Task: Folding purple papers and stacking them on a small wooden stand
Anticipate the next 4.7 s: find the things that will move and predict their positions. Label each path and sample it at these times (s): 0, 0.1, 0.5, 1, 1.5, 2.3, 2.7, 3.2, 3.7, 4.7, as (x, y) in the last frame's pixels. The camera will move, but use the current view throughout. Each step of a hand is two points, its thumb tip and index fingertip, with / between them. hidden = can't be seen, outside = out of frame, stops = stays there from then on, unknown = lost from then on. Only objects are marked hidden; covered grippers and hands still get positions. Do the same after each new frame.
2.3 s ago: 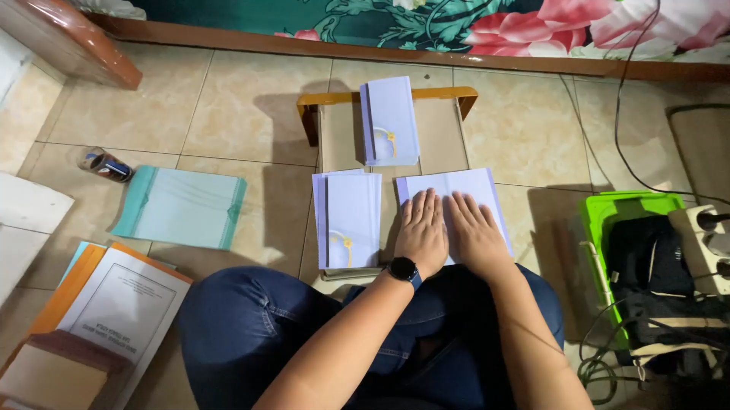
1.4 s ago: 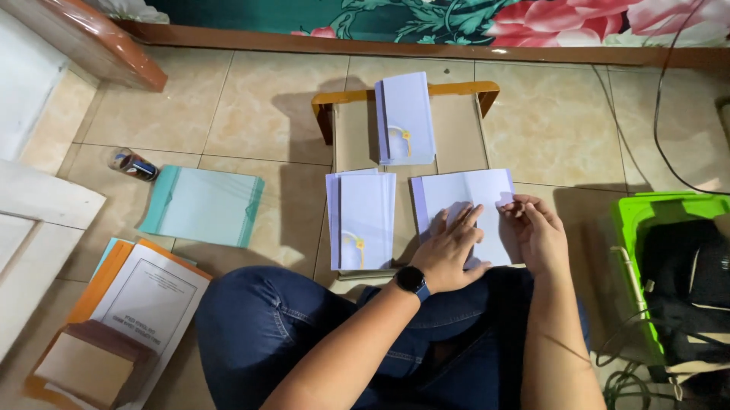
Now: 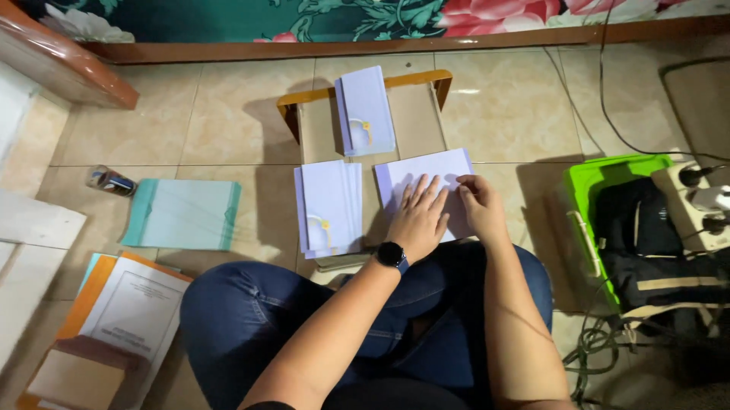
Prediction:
purple paper card with gold ornament: (427, 196) (427, 196) (427, 196) (427, 196) (427, 196) (427, 196) (427, 196) (421, 196) (409, 199) (385, 207)
left hand: (447, 215)/(446, 189) (446, 220)/(439, 186) (439, 216)/(434, 185) (461, 247)/(431, 188) (447, 249)/(427, 196) (443, 249)/(429, 205) (443, 240)/(431, 205) (437, 227)/(427, 216) (431, 214)/(431, 211) (404, 212)/(403, 180)
right hand: (463, 190)/(457, 182) (468, 189)/(462, 179) (461, 203)/(472, 187) (464, 197)/(473, 190) (462, 209)/(476, 198) (501, 182)/(487, 184) (485, 191)/(479, 191) (449, 205)/(448, 190) (429, 208)/(428, 191) (422, 241)/(412, 213)

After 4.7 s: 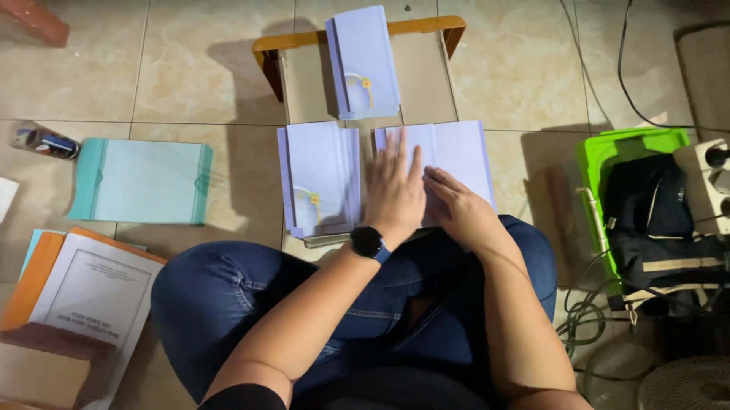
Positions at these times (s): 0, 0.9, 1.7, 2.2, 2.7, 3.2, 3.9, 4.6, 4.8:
purple paper card with gold ornament: (400, 177) (410, 183) (411, 180) (412, 178) (413, 176) (329, 180) (291, 182) stops
left hand: (418, 182)/(419, 146) (433, 195)/(425, 163) (455, 212)/(463, 187) (441, 199)/(449, 195) (425, 203)/(449, 174) (366, 220)/(360, 178) (408, 224)/(406, 181) (398, 223)/(385, 179) (415, 207)/(387, 180)
right hand: (437, 214)/(426, 183) (443, 197)/(443, 162) (485, 131)/(485, 105) (499, 123)/(480, 112) (486, 123)/(467, 116) (473, 123)/(461, 119) (459, 173)/(480, 160) (440, 173)/(461, 161) (441, 175)/(461, 162)

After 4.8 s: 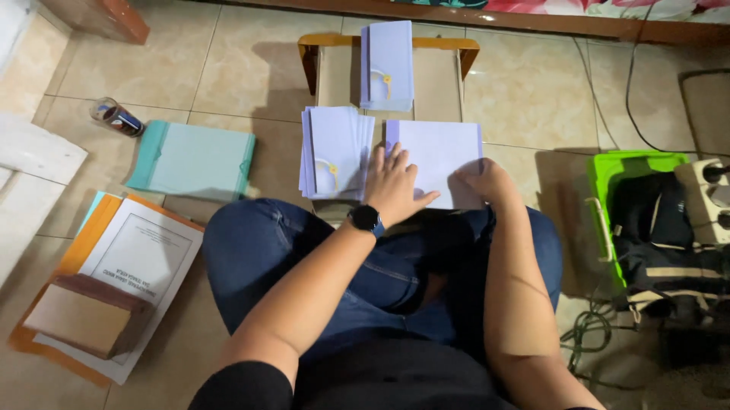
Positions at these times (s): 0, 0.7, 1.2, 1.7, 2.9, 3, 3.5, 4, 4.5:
purple paper card with gold ornament: (432, 164) (432, 164) (432, 164) (432, 164) (435, 157) (434, 156) (433, 152) (424, 151) (426, 153)
left hand: (434, 196)/(411, 171) (448, 211)/(437, 178) (443, 210)/(443, 186) (442, 211)/(437, 188) (435, 205)/(439, 192) (435, 204)/(439, 192) (435, 204)/(432, 198) (435, 174)/(431, 190) (430, 184)/(434, 185)
right hand: (459, 177)/(477, 169) (499, 156)/(493, 158) (503, 154)/(491, 164) (500, 155)/(490, 158) (484, 165)/(483, 151) (483, 168)/(498, 142) (446, 184)/(464, 147) (440, 185)/(448, 142) (428, 201)/(444, 145)

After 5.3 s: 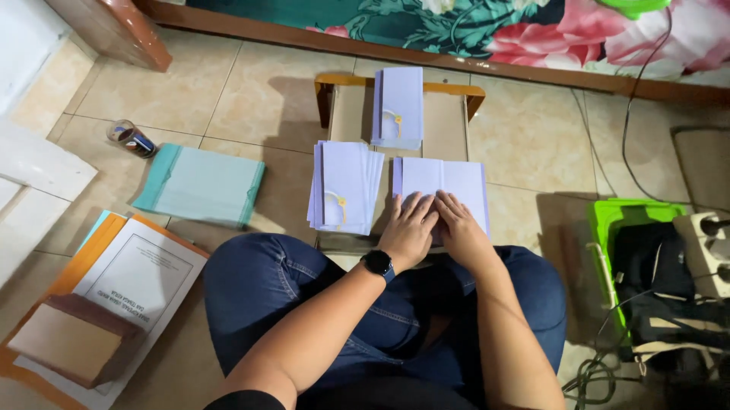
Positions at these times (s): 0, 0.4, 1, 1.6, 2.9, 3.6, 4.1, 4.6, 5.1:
purple paper card with gold ornament: (421, 199) (417, 200) (420, 202) (424, 202) (434, 184) (351, 180) stops
purple paper card with gold ornament: (465, 194) (465, 194) (465, 194) (465, 194) (465, 194) (465, 194) (465, 194) (433, 198) (434, 202)
left hand: (427, 232)/(435, 214) (434, 230)/(432, 202) (434, 225)/(433, 198) (450, 251)/(455, 226) (411, 203)/(437, 187) (367, 213)/(369, 208) (450, 228)/(456, 203) (441, 231)/(445, 207) (442, 229)/(446, 209)
right hand: (445, 230)/(434, 197) (442, 198)/(433, 168) (446, 235)/(444, 194) (476, 208)/(480, 186) (472, 205)/(479, 182) (469, 203)/(491, 186) (470, 225)/(492, 210) (482, 214)/(486, 194) (481, 222)/(493, 200)

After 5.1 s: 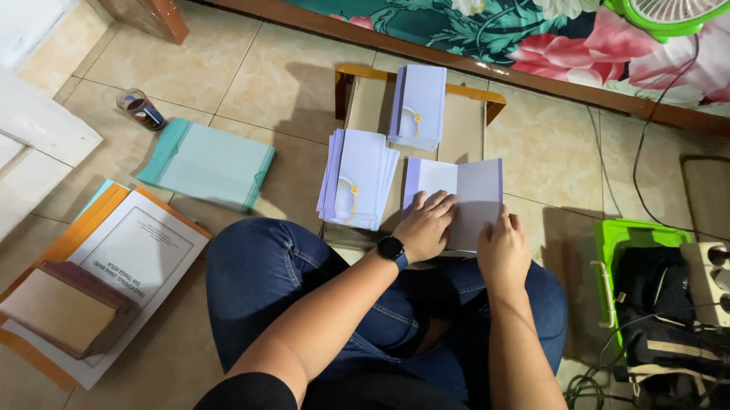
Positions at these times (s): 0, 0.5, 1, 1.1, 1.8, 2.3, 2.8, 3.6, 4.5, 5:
purple paper card with gold ornament: (454, 205) (443, 193) (444, 198) (442, 196) (429, 200) (423, 204) (434, 203) (450, 205) (376, 181) (357, 179)
left hand: (448, 232)/(453, 211) (452, 209)/(455, 214) (438, 219)/(437, 219) (432, 217)/(433, 167) (444, 232)/(444, 198) (442, 224)/(438, 196) (463, 258)/(464, 234) (446, 235)/(469, 207) (405, 207)/(404, 192) (392, 199)/(385, 171)
right hand: (489, 229)/(503, 208) (446, 232)/(444, 207) (447, 232)/(456, 201) (444, 234)/(453, 203) (454, 217)/(449, 188) (459, 204)/(450, 171) (484, 219)/(488, 187) (493, 218)/(479, 200) (480, 221)/(475, 200) (480, 222)/(474, 200)

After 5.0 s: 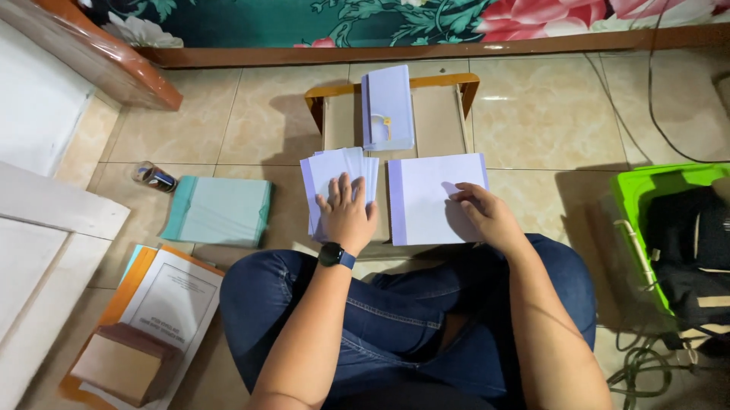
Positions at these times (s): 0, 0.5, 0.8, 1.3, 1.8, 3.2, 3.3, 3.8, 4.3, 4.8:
purple paper card with gold ornament: (439, 199) (439, 199) (431, 200) (405, 199) (408, 200) (408, 200) (408, 198) (413, 199) (428, 202) (400, 201)
left hand: (373, 204)/(361, 179) (450, 235)/(454, 208) (448, 244)/(446, 206) (428, 217)/(410, 171) (422, 209)/(412, 178) (411, 201)/(400, 172) (414, 203)/(402, 173) (414, 228)/(422, 190) (431, 238)/(447, 226) (432, 232)/(429, 198)
right hand: (465, 208)/(455, 187) (478, 216)/(495, 194) (472, 216)/(494, 192) (439, 232)/(435, 213) (443, 222)/(440, 204) (439, 213)/(444, 200) (439, 214)/(444, 199) (443, 213)/(449, 196) (489, 196)/(497, 177) (452, 221)/(434, 192)

